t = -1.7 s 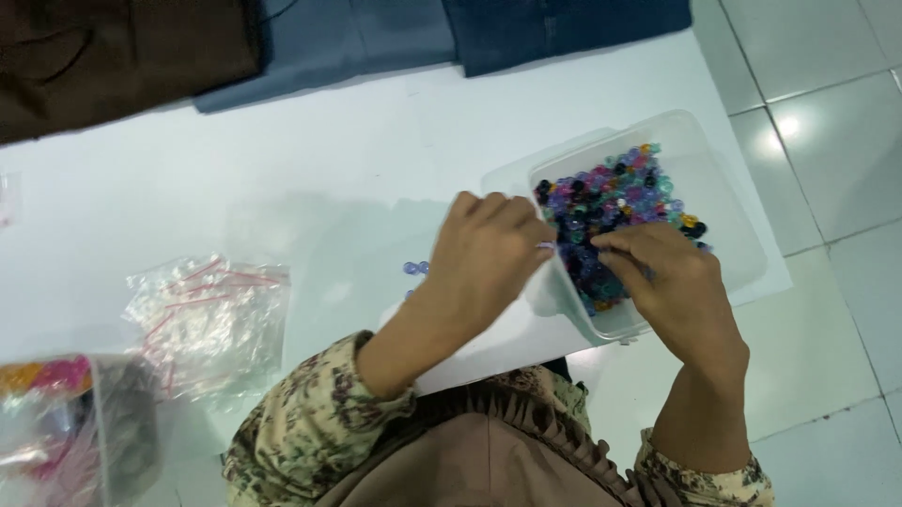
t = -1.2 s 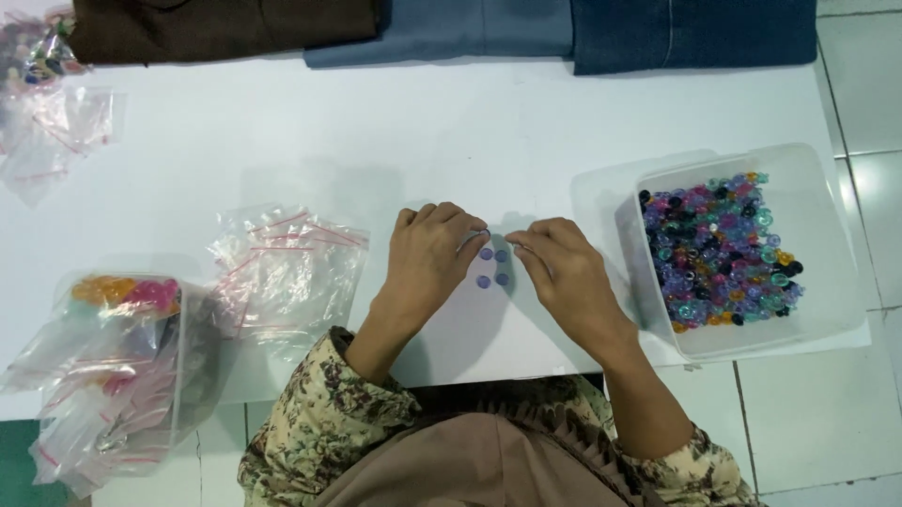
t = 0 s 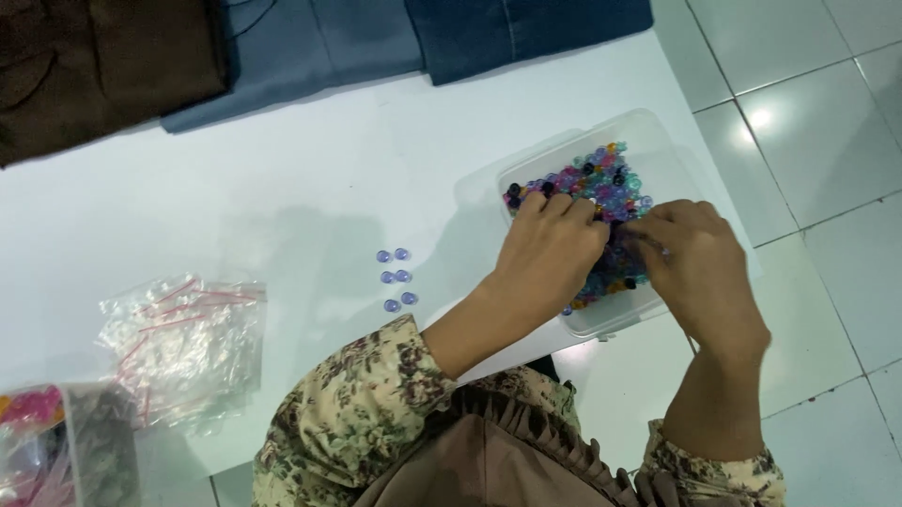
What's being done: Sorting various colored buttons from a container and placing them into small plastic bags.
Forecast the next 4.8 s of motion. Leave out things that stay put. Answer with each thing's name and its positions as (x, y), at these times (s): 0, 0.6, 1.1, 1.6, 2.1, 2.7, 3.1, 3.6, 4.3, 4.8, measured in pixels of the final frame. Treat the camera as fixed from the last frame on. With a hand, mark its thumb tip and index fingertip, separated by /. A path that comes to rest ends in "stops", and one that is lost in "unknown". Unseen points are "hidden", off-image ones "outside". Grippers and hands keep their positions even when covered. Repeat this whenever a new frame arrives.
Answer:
purple button: hidden hidden hidden (451, 290) (404, 328) stops
purple button: hidden hidden hidden (516, 286) (417, 324) stops
left hand: (571, 231)/(578, 255) (600, 240)/(606, 245) (606, 243)/(614, 242) (448, 296)/(448, 285) (401, 334)/(399, 321) (527, 284)/(522, 281) (556, 249)/(564, 269) (541, 226)/(552, 251) (374, 243)/(374, 236) (375, 244)/(377, 237)
right hand: (644, 242)/(624, 229) (651, 241)/(628, 229) (653, 208)/(644, 201) (516, 302)/(510, 284) (412, 328)/(403, 315) (580, 301)/(575, 282) (628, 268)/(622, 275) (604, 263)/(598, 253) (400, 245)/(395, 234) (404, 250)/(396, 239)

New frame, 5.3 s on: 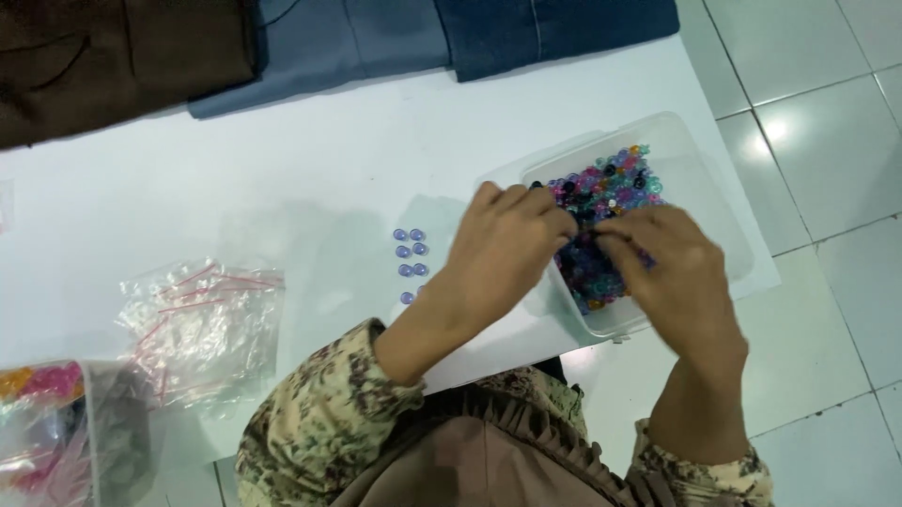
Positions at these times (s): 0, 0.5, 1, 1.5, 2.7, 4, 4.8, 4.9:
small clear zip bag: hidden hidden hidden hidden hidden (181, 343) (185, 325) (190, 323)
purple button: hidden hidden hidden hidden (405, 332) (419, 348) stops
left hand: (545, 229)/(566, 236) (583, 198)/(586, 209) (599, 187)/(597, 197) (595, 184)/(592, 194) (402, 340)/(398, 326) (222, 369)/(141, 359) (246, 356)/(172, 340) (249, 354)/(177, 333)
right hand: (605, 241)/(601, 226) (643, 235)/(628, 228) (630, 232)/(624, 226) (640, 214)/(633, 203) (447, 361)/(438, 342) (239, 324)/(245, 291) (220, 303)/(194, 287) (211, 304)/(184, 290)

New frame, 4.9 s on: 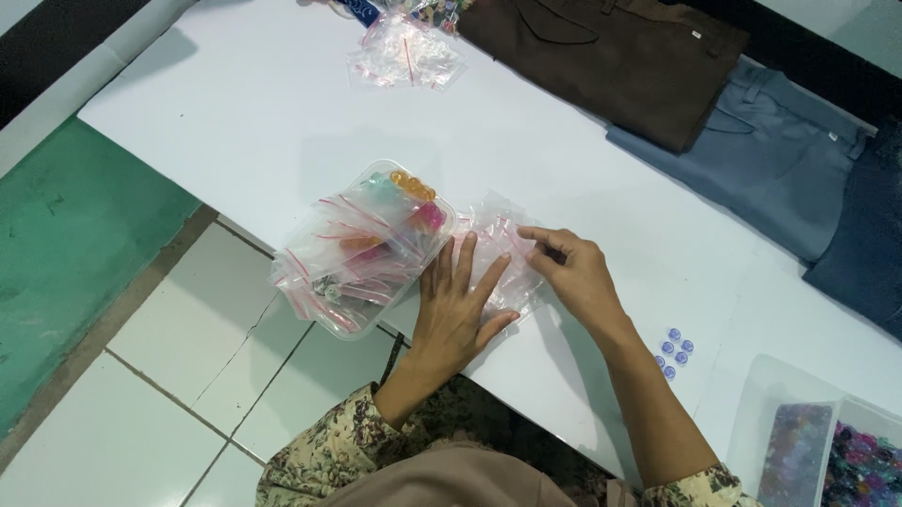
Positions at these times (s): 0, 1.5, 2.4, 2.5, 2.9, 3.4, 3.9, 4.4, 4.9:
small clear zip bag: (507, 256) (727, 321) (695, 328) (690, 329) (690, 312) (692, 308) (688, 324) (700, 330) (696, 304)
purple button: (674, 334) (674, 334) (674, 334) (674, 334) (674, 334) (672, 339) (735, 335) hidden hidden
purple button: (688, 346) (688, 346) (688, 346) (688, 346) (688, 346) (710, 343) (738, 338) hidden hidden
left hand: (518, 311)/(506, 257) (709, 316)/(706, 310) (703, 368)/(717, 316) (701, 366)/(717, 320) (699, 345)/(713, 301) (699, 346)/(712, 293) (696, 364)/(712, 311) (703, 364)/(723, 318) (706, 339)/(715, 287)
right hand: (531, 258)/(520, 233) (738, 334)/(749, 325) (707, 353)/(706, 342) (708, 357)/(702, 335) (744, 355)/(741, 327) (679, 348)/(676, 332) (739, 343)/(749, 328) (742, 346)/(752, 327) (678, 362)/(678, 342)

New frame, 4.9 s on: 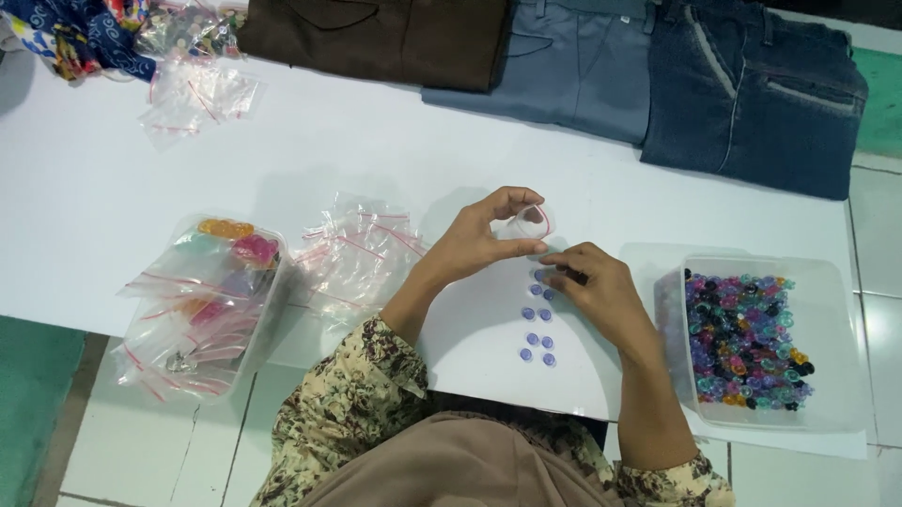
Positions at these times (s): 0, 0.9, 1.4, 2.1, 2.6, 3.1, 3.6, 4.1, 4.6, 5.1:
small clear zip bag: (524, 224) (534, 242) (518, 215) (535, 244) (541, 249) (540, 253) (552, 270) (537, 257) (540, 262) (544, 267)
purple button: (536, 289) (536, 289) (535, 285) (568, 248) hidden hidden hidden hidden hidden hidden
purple button: (548, 294) (548, 294) (546, 288) (573, 249) hidden hidden hidden hidden hidden hidden
purple button: (527, 313) (527, 313) (527, 313) (527, 313) (527, 313) (532, 308) (567, 265) hidden hidden hidden
purple button: (544, 314) (544, 314) (544, 314) (544, 314) (544, 314) (546, 310) (571, 267) hidden hidden hidden
left hand: (545, 251)/(540, 201) (553, 272)/(551, 221) (540, 245)/(534, 194) (553, 275)/(556, 223) (556, 281)/(559, 228) (556, 288)/(560, 236) (562, 306)/(569, 254) (552, 292)/(558, 240) (554, 298)/(560, 246) (557, 304)/(564, 252)
right hand: (546, 278)/(543, 259) (573, 244)/(576, 227) (540, 290)/(538, 272) (564, 256)/(568, 235) (561, 299)/(563, 286) (536, 312)/(534, 303) (579, 275)/(579, 260) (539, 333)/(545, 324) (542, 330)/(542, 323) (579, 279)/(579, 265)

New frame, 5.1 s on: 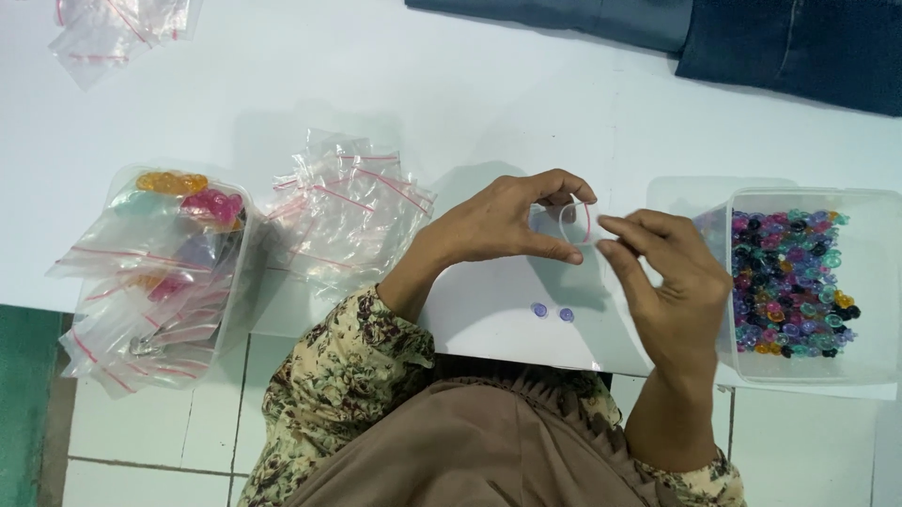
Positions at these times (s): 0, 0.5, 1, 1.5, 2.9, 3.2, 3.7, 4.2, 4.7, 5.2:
small clear zip bag: (564, 223) (560, 218) (560, 218) (563, 216) (608, 199) (616, 212) (623, 229) stops
purple button: (540, 310) (541, 309) (584, 287) hidden hidden hidden hidden hidden hidden hidden
purple button: (567, 314) (559, 315) (590, 288) hidden hidden hidden hidden hidden hidden hidden
left hand: (580, 266)/(588, 202) (578, 260)/(583, 198) (578, 264)/(581, 199) (580, 246)/(592, 198) (588, 254)/(583, 236) (591, 264)/(595, 220) (587, 262)/(585, 244) (593, 260)/(589, 247) (607, 237)/(597, 231) (610, 231)/(602, 234)
right hand: (608, 236)/(609, 219) (537, 319)/(541, 294) (582, 293)/(582, 273) (617, 225)/(626, 203) (600, 234)/(610, 226) (598, 239)/(609, 222) (595, 243)/(605, 233) (591, 236)/(599, 226) (610, 220)/(612, 216) (617, 224)/(623, 211)

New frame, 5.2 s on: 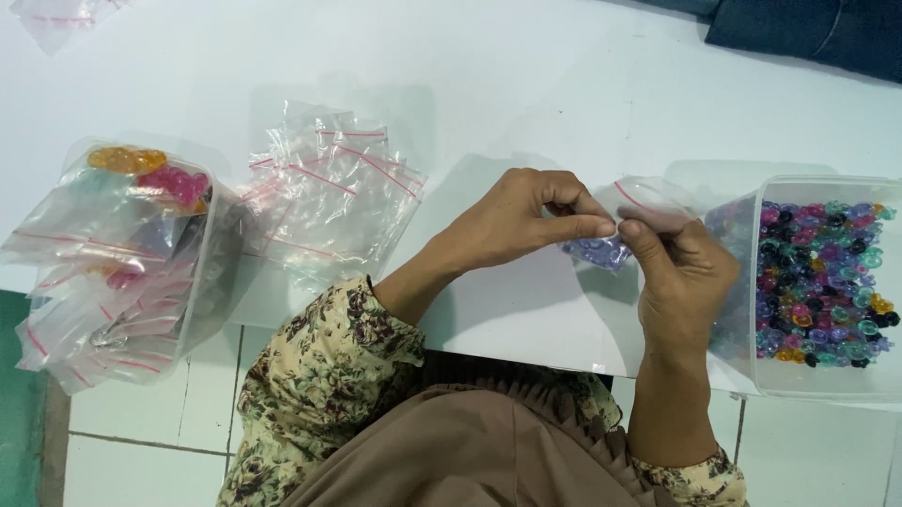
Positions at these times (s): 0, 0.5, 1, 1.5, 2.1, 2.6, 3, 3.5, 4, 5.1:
small clear zip bag: (626, 223) (623, 225) (617, 219) (613, 220) (614, 228) (566, 247) (530, 255) (242, 270) outside (72, 286)
left hand: (611, 231)/(603, 233) (605, 242)/(602, 228) (611, 217)/(612, 210) (609, 206)/(611, 199) (613, 212)/(618, 203) (592, 203)/(597, 190) (520, 226)/(519, 170) (147, 255)/(114, 157) (111, 272)/(139, 231) (439, 339)/(473, 286)
right hand: (621, 221)/(629, 206) (647, 217)/(657, 211) (587, 230)/(598, 224) (621, 218)/(623, 217) (571, 237)/(581, 230) (562, 246)/(574, 242) (551, 257)/(540, 240) (339, 223)/(334, 198) (121, 193)/(93, 178) (525, 330)/(491, 250)

